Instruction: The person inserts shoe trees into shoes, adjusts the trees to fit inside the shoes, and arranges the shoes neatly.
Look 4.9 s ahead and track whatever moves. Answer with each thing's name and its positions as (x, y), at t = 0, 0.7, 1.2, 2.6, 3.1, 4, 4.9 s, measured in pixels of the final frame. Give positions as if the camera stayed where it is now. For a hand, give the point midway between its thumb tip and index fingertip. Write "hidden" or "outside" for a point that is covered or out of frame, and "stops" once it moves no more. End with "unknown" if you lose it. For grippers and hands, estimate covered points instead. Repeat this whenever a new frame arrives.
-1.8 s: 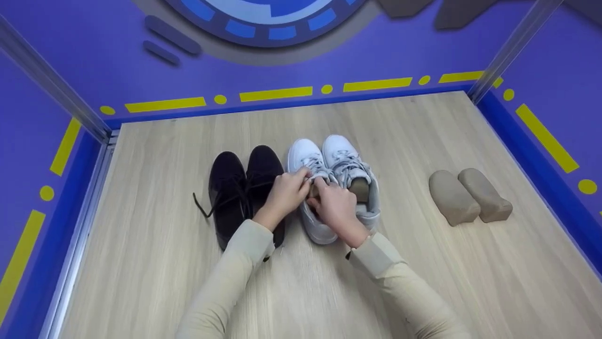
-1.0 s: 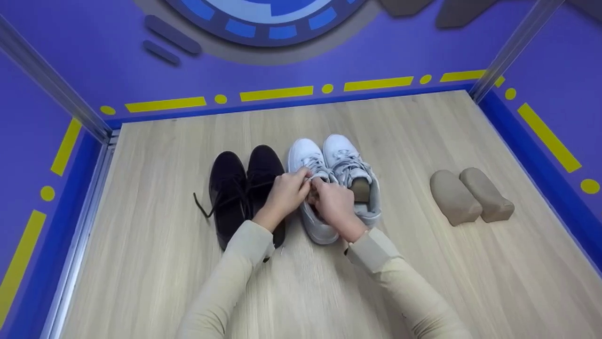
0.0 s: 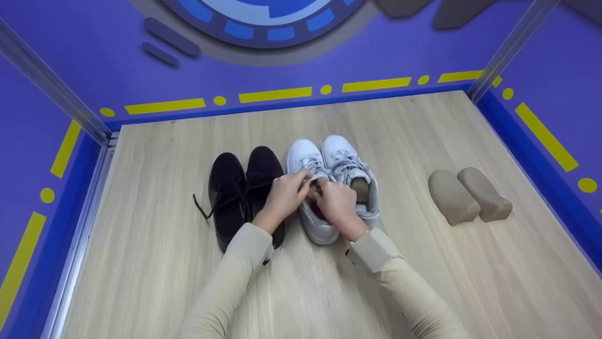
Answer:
right hand: (321, 195) (336, 192) (337, 195) (329, 204) (331, 204) (344, 193) (403, 181)

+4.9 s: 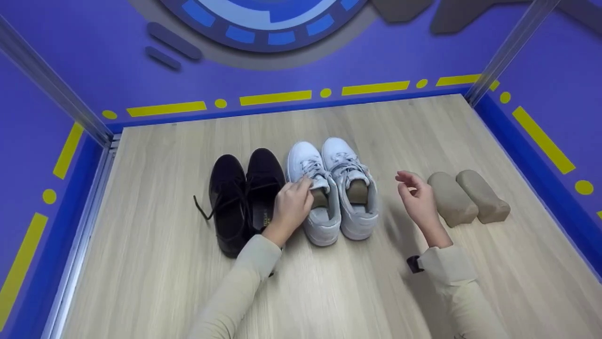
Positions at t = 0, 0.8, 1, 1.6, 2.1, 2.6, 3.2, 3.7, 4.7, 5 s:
left hand: (313, 191) (313, 191) (313, 191) (313, 191) (313, 191) (313, 191) (313, 191) (314, 192) (300, 195) (288, 194)
right hand: (401, 182) (428, 181) (436, 183) (453, 188) (457, 193) (456, 200) (452, 206) (456, 209) (454, 213) (452, 212)

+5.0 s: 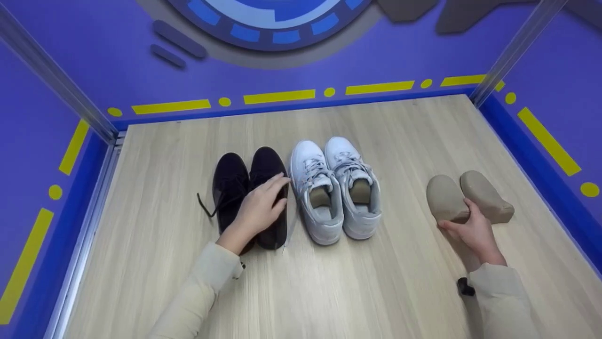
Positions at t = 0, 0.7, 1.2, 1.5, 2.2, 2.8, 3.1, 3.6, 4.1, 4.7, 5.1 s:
tan shoe tree: (448, 200) (447, 195) (447, 190) (445, 187) (438, 180) (424, 180) (419, 180) (409, 180) (400, 181) (385, 182) (371, 187)
left hand: (291, 192) (266, 194) (248, 196) (244, 194) (237, 194) (234, 191) stops
right hand: (456, 213) (457, 207) (456, 203) (455, 202) (448, 195) (435, 194) (431, 196) (421, 195) (413, 197) (398, 198) (386, 201)

